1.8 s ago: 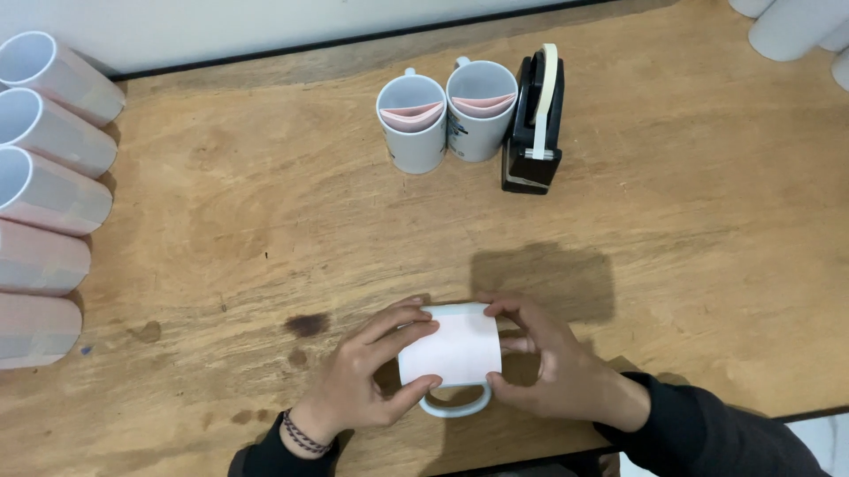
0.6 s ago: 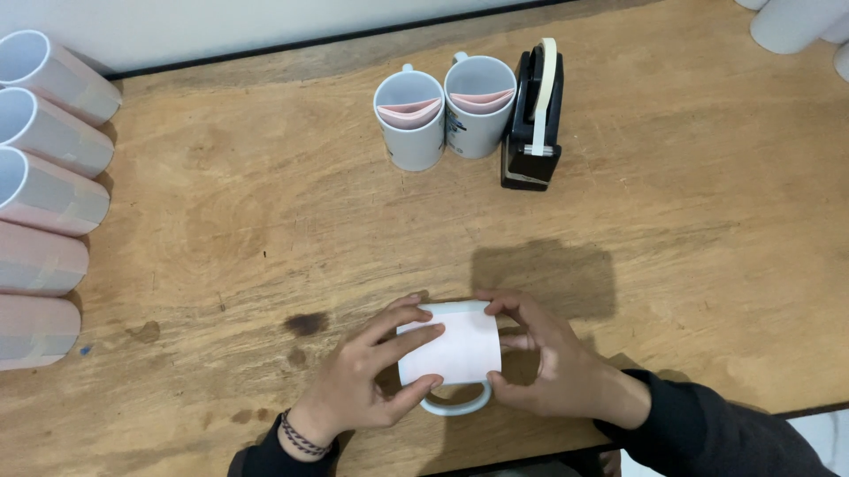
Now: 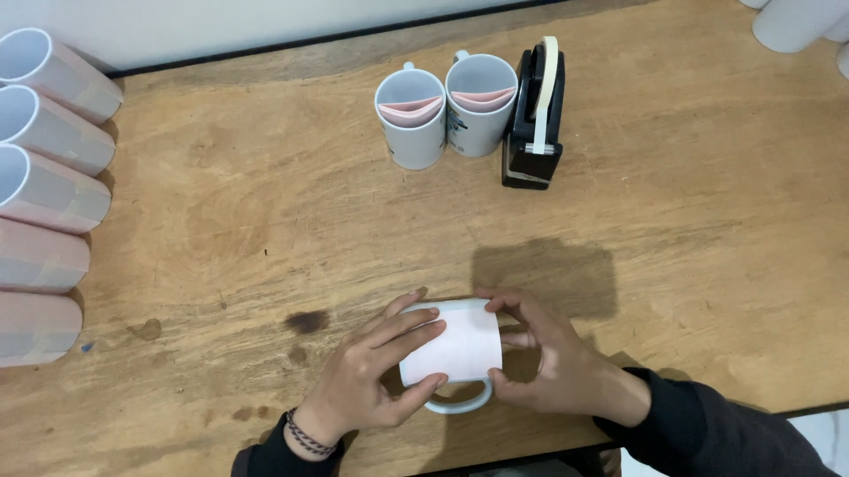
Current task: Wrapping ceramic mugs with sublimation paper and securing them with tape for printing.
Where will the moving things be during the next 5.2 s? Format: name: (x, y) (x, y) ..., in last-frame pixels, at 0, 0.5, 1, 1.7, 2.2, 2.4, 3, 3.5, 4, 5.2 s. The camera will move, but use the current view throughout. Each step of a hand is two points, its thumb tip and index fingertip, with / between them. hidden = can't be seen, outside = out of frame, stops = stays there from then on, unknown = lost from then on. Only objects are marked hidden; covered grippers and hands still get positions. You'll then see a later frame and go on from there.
white mug wrapped in pink paper: (450, 344) (448, 346) (445, 354) (436, 356) stops
pale pink sublimation paper: (452, 346) (451, 347) (448, 354) (439, 355) stops
strip of cream tape: hidden hidden hidden hidden (535, 167) (537, 168) (460, 303) (452, 306) (450, 309) hidden
left hand: (445, 378)/(443, 326) (443, 381)/(440, 329) (440, 386)/(437, 333) (431, 387)/(429, 334) stops
right hand: (486, 377)/(484, 315) (488, 378)/(482, 316) (578, 171)/(574, 158) (545, 131)/(558, 140) (536, 161)/(537, 175) (539, 164)/(540, 174) (465, 308)/(465, 311) (456, 310)/(458, 309) (450, 312)/(448, 309) (564, 158)/(567, 136)

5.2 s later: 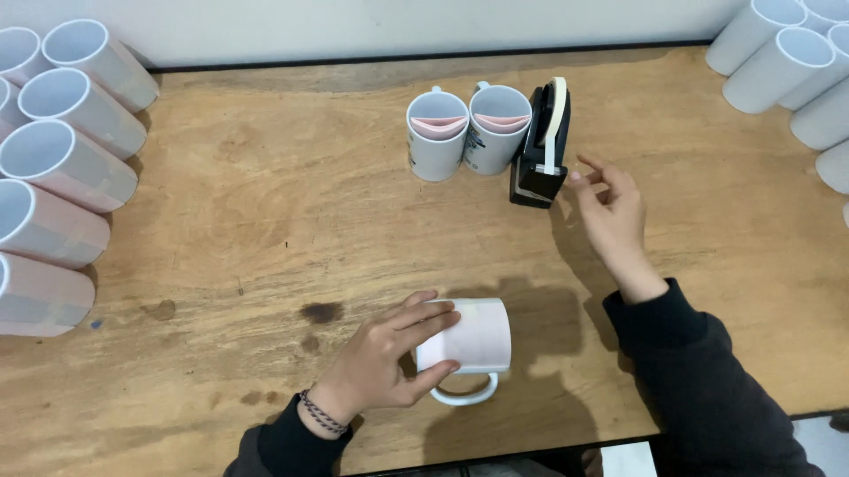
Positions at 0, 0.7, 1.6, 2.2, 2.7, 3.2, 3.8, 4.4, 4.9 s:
white mug wrapped in pink paper: (462, 338) (459, 340) (455, 342) (454, 349) (452, 349) (453, 346) (453, 349) (455, 354) (473, 305)
pale pink sublimation paper: (464, 335) (462, 335) (457, 336) (457, 342) (455, 340) (456, 336) (456, 342) (458, 352) (470, 310)
strip of cream tape: hidden hidden (547, 183) (518, 320) (469, 365) (464, 362) (466, 363) hidden hidden
left hand: (455, 365)/(455, 317) (454, 362)/(453, 311) (449, 365)/(450, 318) (448, 370)/(450, 326) (447, 371)/(452, 319) (448, 370)/(453, 319) (448, 373)/(448, 328) (450, 379)/(453, 335) (464, 366)/(408, 277)
right hand: (575, 174)/(578, 156) (556, 160)/(556, 159) (550, 182)/(548, 188) (516, 309)/(518, 312) (472, 362)/(472, 360) (464, 359)/(475, 360) (466, 361)/(535, 327) (475, 403)/(510, 283) (456, 368)/(554, 286)

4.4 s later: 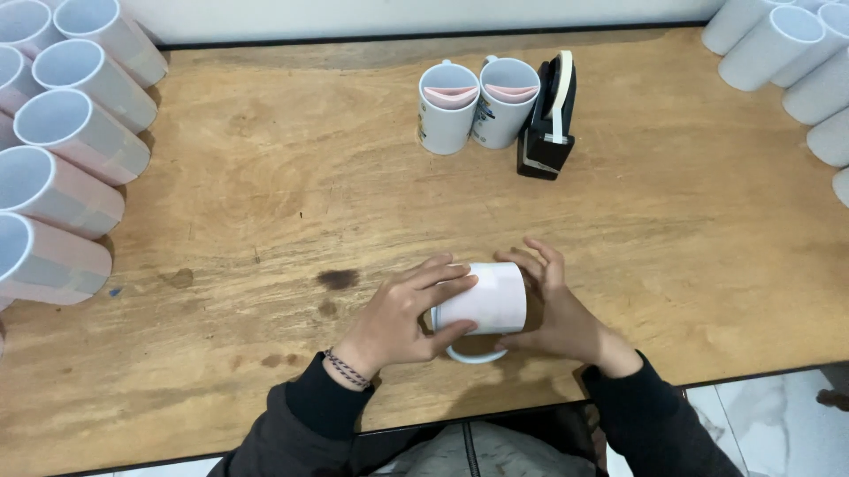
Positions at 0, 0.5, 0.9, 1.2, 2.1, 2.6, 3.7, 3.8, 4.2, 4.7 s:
white mug wrapped in pink paper: (478, 301) (493, 257) (498, 163) (483, 41) (472, 106) (464, 156) (524, 122) (528, 121) (534, 128) (520, 129)
pale pink sublimation paper: (480, 299) (491, 261) (493, 172) (481, 49) (459, 131) (432, 186) (518, 162) (523, 163) (528, 178) (527, 136)
strip of cream tape: hidden hidden (544, 160) (549, 41) (505, 144) (468, 208) (572, 172) (578, 172) (580, 185) (576, 151)
strip of cream tape: hidden hidden hidden hidden hidden hidden (470, 170) (475, 173) (480, 185) (475, 147)
left hand: (473, 324)/(475, 283) (485, 314)/(428, 234) (454, 220)/(410, 134) (419, 85)/(387, 89) (427, 192)/(395, 88) (404, 225)/(450, 102) (455, 173)/(417, 122) (460, 164)/(417, 128) (462, 172)/(436, 119) (469, 218)/(414, 125)
right hand: (493, 355)/(525, 242) (478, 316)/(570, 236) (482, 263)/(653, 164) (445, 176)/(596, 76) (531, 162)/(552, 86) (542, 201)/(569, 110) (552, 219)/(636, 80) (548, 223)/(665, 93) (549, 226)/(630, 110) (554, 235)/(609, 80)

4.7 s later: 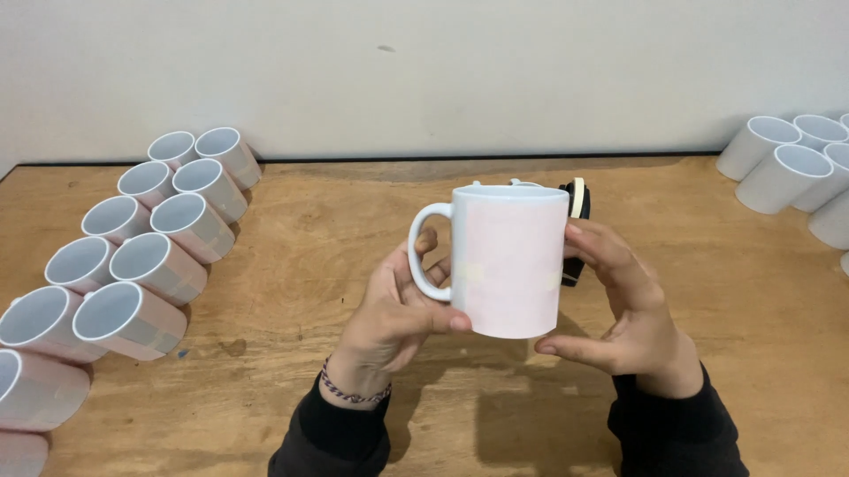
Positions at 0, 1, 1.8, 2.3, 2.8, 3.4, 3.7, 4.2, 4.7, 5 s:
white mug wrapped in pink paper: (508, 261) (505, 268) hidden hidden (529, 259) hidden hidden hidden (131, 423) (27, 468)
pale pink sublimation paper: (513, 266) (524, 296) (455, 412) hidden hidden hidden hidden hidden hidden hidden
strip of cream tape: (474, 272) (478, 299) hidden hidden hidden hidden hidden hidden hidden hidden
left hand: (466, 327)/(429, 252) (465, 347)/(446, 241) (437, 273)/(462, 236) (462, 285)/(481, 208) (497, 305)/(503, 229) (534, 335)/(498, 212) (529, 343)/(498, 214) (455, 345)/(489, 229) (283, 409)/(267, 342) (199, 441)/(134, 404)
right hand: (541, 346)/(573, 231) (553, 356)/(594, 257) (554, 424)/(645, 295) (541, 343)/(688, 324) (539, 339)/(639, 277) (530, 324)/(626, 272) (536, 337)/(633, 278) (528, 363)/(652, 313) (380, 412)/(347, 274) (207, 414)/(188, 357)

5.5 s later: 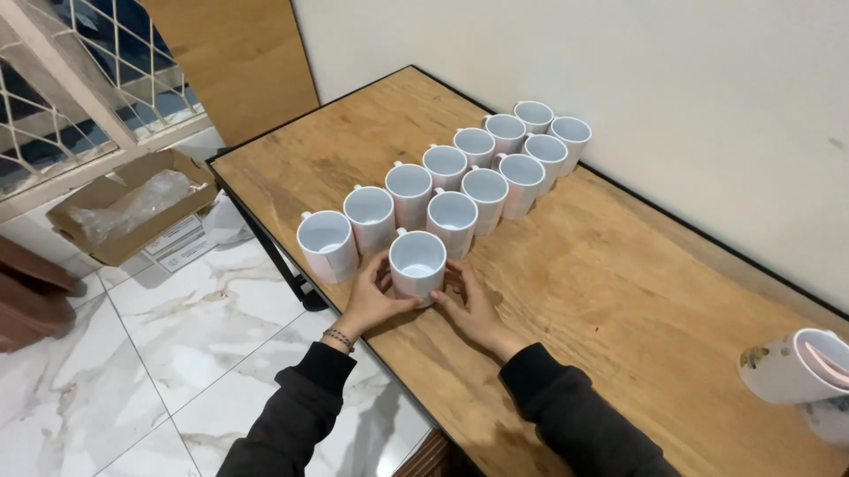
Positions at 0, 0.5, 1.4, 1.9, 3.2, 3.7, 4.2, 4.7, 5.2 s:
white mug wrapped in pink paper: (418, 268) (411, 246) (427, 251) (434, 262) (257, 282) stops
plain white mug: outside outside outside outside outside outside (790, 253) (846, 357) (795, 435)
left hand: (424, 307)/(399, 251) (423, 290)/(395, 237) (425, 289)/(394, 244) (425, 295)/(396, 250) (560, 408)/(565, 364) (657, 273)/(647, 267) (657, 236)/(634, 233) (747, 326)/(739, 333) (770, 437)/(775, 436)
right hand: (431, 294)/(442, 258) (429, 280)/(439, 246) (432, 280)/(442, 242) (441, 310)/(445, 261) (556, 376)/(558, 332) (669, 297)/(684, 276) (651, 275)/(679, 250) (771, 378)/outside outside/(823, 462)

